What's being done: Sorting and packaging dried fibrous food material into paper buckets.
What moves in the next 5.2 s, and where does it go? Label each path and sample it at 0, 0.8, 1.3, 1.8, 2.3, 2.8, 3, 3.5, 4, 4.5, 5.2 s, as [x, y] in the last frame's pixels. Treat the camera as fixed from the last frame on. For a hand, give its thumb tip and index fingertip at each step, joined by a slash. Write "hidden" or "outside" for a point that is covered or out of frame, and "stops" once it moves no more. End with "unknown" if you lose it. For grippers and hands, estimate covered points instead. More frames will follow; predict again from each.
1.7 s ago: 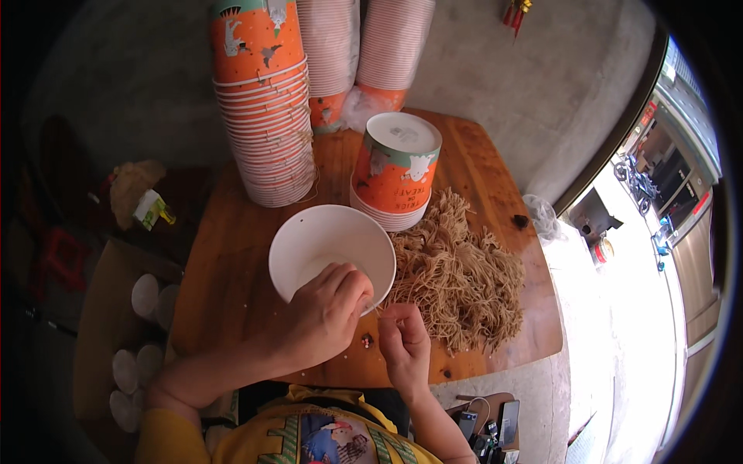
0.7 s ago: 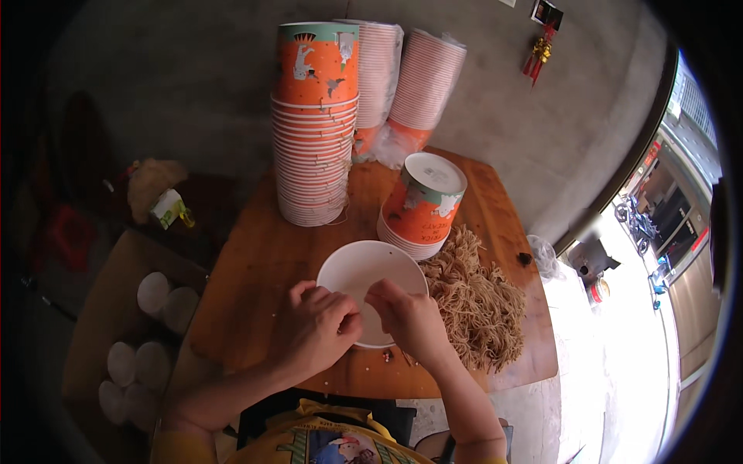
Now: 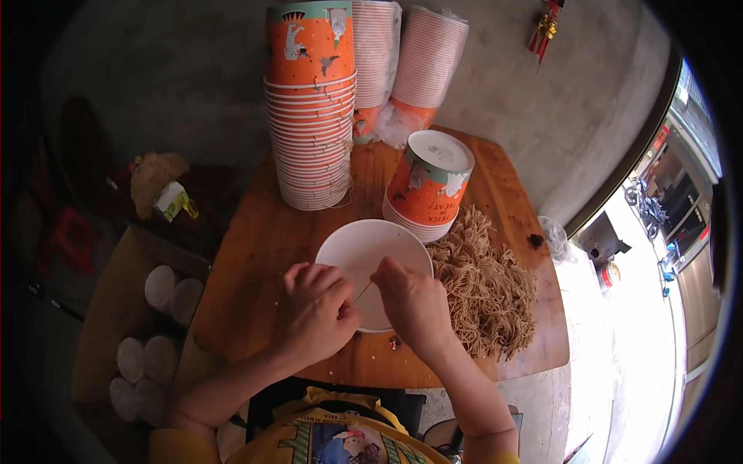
orange paper bucket: [374, 273] [373, 268] [368, 276] [347, 263] [374, 265] [386, 259] [381, 257] [376, 254] [376, 259] [368, 255] [366, 257]
piece of brown twine: [363, 291] [364, 290] [389, 259] [409, 258] [407, 271] [375, 266] [370, 261] [362, 260] [379, 275] [402, 290] [410, 276]
left hand: [347, 306]/[343, 305] [344, 327]/[344, 321] [302, 275]/[302, 274] [289, 238]/[282, 242] [322, 258]/[338, 240] [367, 299]/[376, 276] [359, 294]/[369, 272] [355, 297]/[367, 274] [373, 298]/[374, 294] [382, 273]/[380, 277] [400, 285]/[403, 280]
right hand: [376, 278]/[387, 279] [377, 268]/[389, 270] [469, 256]/[457, 259] [523, 281]/[513, 283] [465, 270]/[450, 266] [398, 309]/[396, 297] [386, 304]/[386, 297] [373, 301]/[378, 304] [380, 308]/[385, 307] [429, 295]/[432, 284] [409, 269]/[404, 260]

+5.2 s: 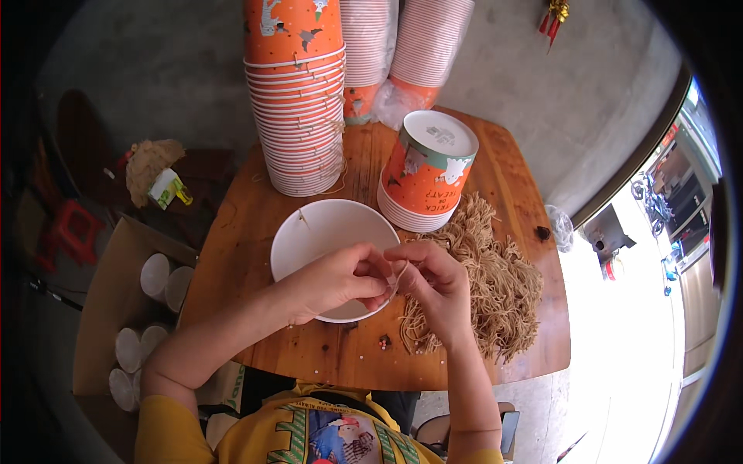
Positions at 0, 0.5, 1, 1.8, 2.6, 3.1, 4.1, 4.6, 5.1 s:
orange paper bucket: [334, 258] [334, 258] [334, 258] [334, 258] [340, 263] [350, 240] [368, 236] [375, 232] [380, 231]
piece of brown twine: [398, 275] [400, 289] [404, 292] [404, 287] [397, 290] [407, 282] [386, 283] stops
left hand: [387, 284]/[391, 278] [394, 289]/[394, 294] [402, 285]/[405, 286] [390, 297]/[393, 271] [388, 301]/[390, 272] [387, 295]/[405, 280] [371, 282]/[386, 263] [382, 289]/[383, 280] [381, 288]/[377, 281]
right hand: [396, 268]/[392, 257] [431, 250]/[425, 228] [385, 304]/[400, 302] [416, 297]/[416, 283] [403, 299]/[408, 288] [396, 298]/[404, 287] [395, 290]/[399, 287] stops

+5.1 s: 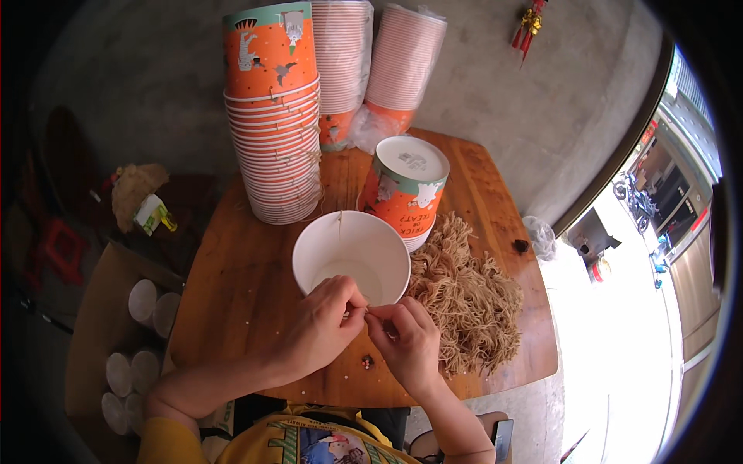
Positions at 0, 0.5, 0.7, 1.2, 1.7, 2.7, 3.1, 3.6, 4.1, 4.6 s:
orange paper bucket: [351, 260] [351, 259] [351, 259] [349, 257] [347, 259] [354, 262] [352, 261] [360, 261] [354, 278] [342, 273]
piece of brown twine: [367, 307] [369, 310] [370, 308] [368, 302] [373, 312] [383, 313] [383, 314] [375, 317] [348, 307] [343, 288]
left hand: [360, 311]/[355, 304] [361, 311]/[357, 282] [364, 309]/[355, 279] [367, 307]/[357, 278] [363, 308]/[357, 281] [369, 308]/[374, 289] [368, 306]/[374, 288] [366, 306]/[377, 298] [343, 325]/[325, 321] [322, 317]/[317, 315]
right hand: [372, 316]/[378, 313] [376, 312]/[382, 309] [377, 313]/[382, 308] [377, 315]/[379, 306] [376, 319]/[376, 311] [396, 321]/[394, 318] [396, 326]/[397, 323] [388, 329]/[389, 323] [363, 299]/[363, 291] [360, 285]/[361, 280]

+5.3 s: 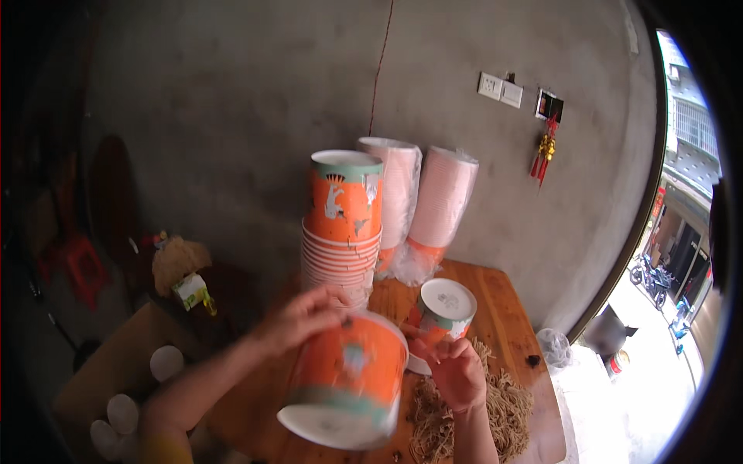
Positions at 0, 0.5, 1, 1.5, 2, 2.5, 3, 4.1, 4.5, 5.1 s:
orange paper bucket: [346, 378] [346, 144] [343, 198] stops
orange paper bucket: [442, 314] [442, 314] [442, 314] [440, 309] [463, 266] [471, 272] [419, 366] [374, 375] stops
piece of brown twine: hidden hidden hidden hidden hidden hidden hidden [395, 440] [381, 441] [376, 443]
left hand: [341, 315]/[348, 305] [308, 107]/[328, 111] [329, 206]/[311, 159] [340, 312]/[337, 297] [392, 310]/[395, 303] [420, 280]/[424, 279] [374, 361]/[375, 352] [364, 444]/[364, 446] [369, 447]/[367, 444] [371, 447]/[367, 442]
right hand: [466, 365]/[452, 353] [397, 144]/[401, 141] [423, 280]/[438, 255] [436, 298]/[441, 286] [461, 270]/[470, 249] [467, 294]/[484, 270] [469, 400]/[475, 386] [430, 444]/[431, 439] [380, 444]/[377, 440] [377, 445]/[374, 445]

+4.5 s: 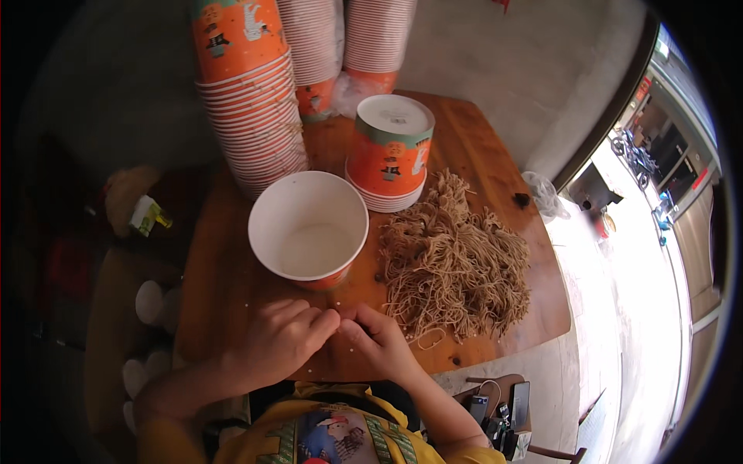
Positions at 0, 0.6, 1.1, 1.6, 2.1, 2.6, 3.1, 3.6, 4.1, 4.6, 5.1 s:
piece of brown twine: [341, 320] [336, 324] [334, 279] [330, 275] [335, 272] [343, 277] [361, 226] [365, 242] [369, 248] stops
left hand: [328, 332]/[322, 328] [329, 330]/[322, 325] [311, 281]/[321, 258] [316, 280]/[330, 256] [325, 261]/[333, 261] [334, 228]/[334, 231] [350, 250]/[353, 248] [354, 251]/[355, 256] [357, 247]/[362, 254] [359, 246]/[361, 253] [354, 264]/[362, 251]
right hand: [342, 325]/[339, 319] [339, 326]/[336, 326] [336, 286]/[343, 286] [332, 280]/[339, 278] [336, 275]/[337, 275] [345, 293]/[351, 294] [369, 227]/[357, 230] [365, 248]/[360, 234] [362, 251]/[367, 256] [372, 256]/[377, 260] [405, 247]/[391, 243]

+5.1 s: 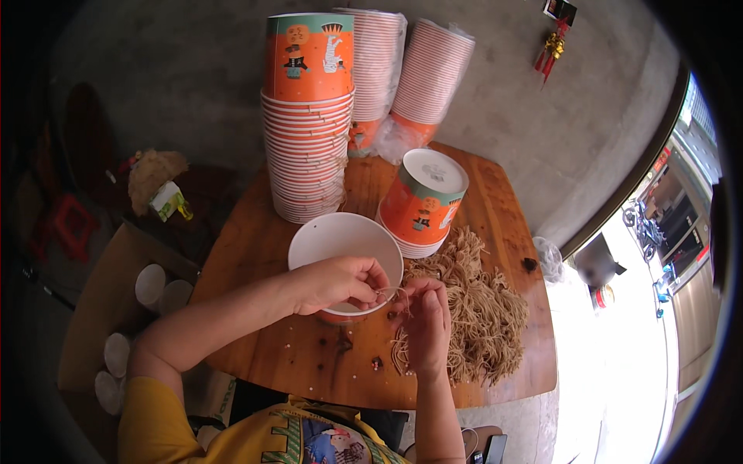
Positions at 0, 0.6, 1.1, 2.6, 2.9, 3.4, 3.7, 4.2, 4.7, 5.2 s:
piece of brown twine: [392, 291] [379, 293] [383, 294] [396, 311] [393, 312] [391, 309] [392, 310] [395, 314] [389, 317] [388, 319]
left hand: [377, 300]/[386, 290] [378, 300]/[381, 283] [372, 297]/[375, 289] [385, 307]/[391, 284] [386, 313]/[392, 286] [386, 311]/[387, 286] [387, 311]/[386, 286] [384, 313]/[386, 289] [383, 312]/[388, 296] [382, 307]/[382, 301]
right hand: [426, 292]/[414, 287] [383, 301]/[390, 298] [383, 300]/[388, 298] [403, 314]/[408, 310] [396, 311]/[396, 309] [399, 321]/[400, 313] [396, 317]/[398, 306] [399, 320]/[404, 314] [398, 319]/[397, 315] [394, 325]/[395, 321]

